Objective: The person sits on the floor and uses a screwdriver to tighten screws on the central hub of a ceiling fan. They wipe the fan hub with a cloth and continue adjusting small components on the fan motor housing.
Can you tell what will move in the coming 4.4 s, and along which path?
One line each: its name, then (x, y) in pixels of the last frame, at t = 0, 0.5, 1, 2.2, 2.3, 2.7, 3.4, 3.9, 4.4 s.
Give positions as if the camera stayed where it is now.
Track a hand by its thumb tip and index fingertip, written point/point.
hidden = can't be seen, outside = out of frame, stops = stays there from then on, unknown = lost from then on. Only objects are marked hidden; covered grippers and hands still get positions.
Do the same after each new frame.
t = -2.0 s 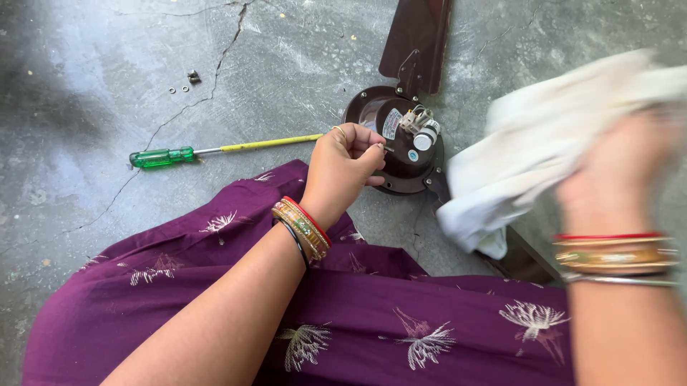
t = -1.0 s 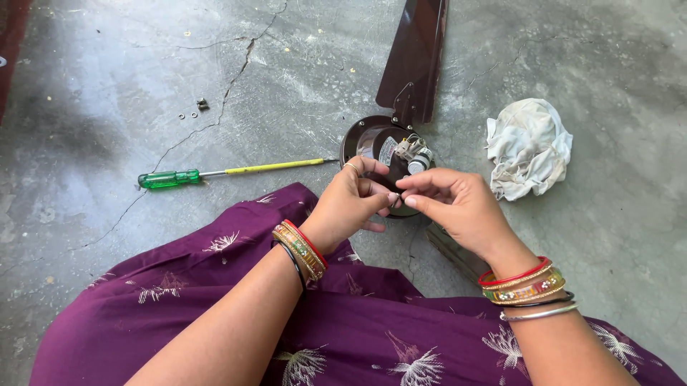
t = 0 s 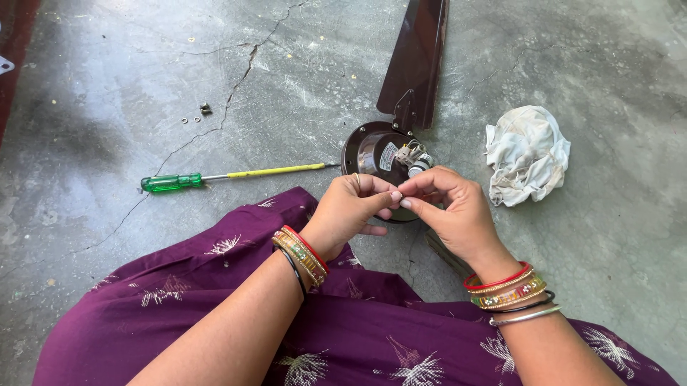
small metal screw: (399, 198) (399, 197) (395, 209) (388, 216) (387, 216) (388, 216) (388, 216) (388, 216) hidden
left hand: (398, 195)/(398, 201) (396, 192)/(399, 200) (359, 193)/(343, 187) (368, 199)/(362, 208) stops
right hand: (406, 201)/(403, 192) (405, 201)/(402, 193) (401, 211)/(401, 204) (392, 216)/(392, 209) (392, 217)/(392, 212) (392, 216)/(391, 211) (387, 215)/(398, 214) (390, 217)/(390, 211) (386, 216)/(397, 216)

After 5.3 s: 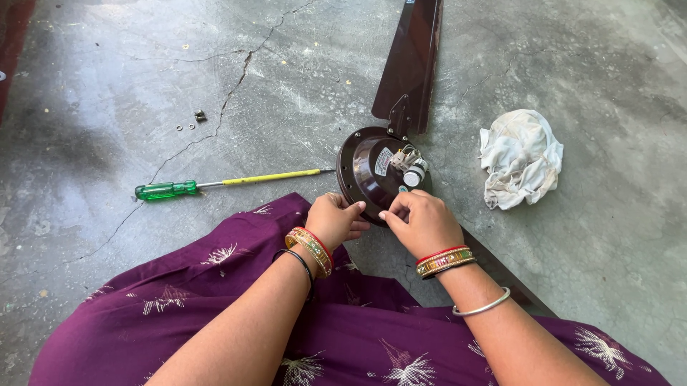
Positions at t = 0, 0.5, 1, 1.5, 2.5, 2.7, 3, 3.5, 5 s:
right hand: (384, 216)/(396, 217) (385, 220)/(385, 215) (381, 218)/(395, 220) (390, 218)/(388, 213) (380, 221)/(393, 222) (382, 223)/(385, 219) (399, 216)/(392, 213) (398, 220)/(386, 217) (379, 223)/(391, 224)

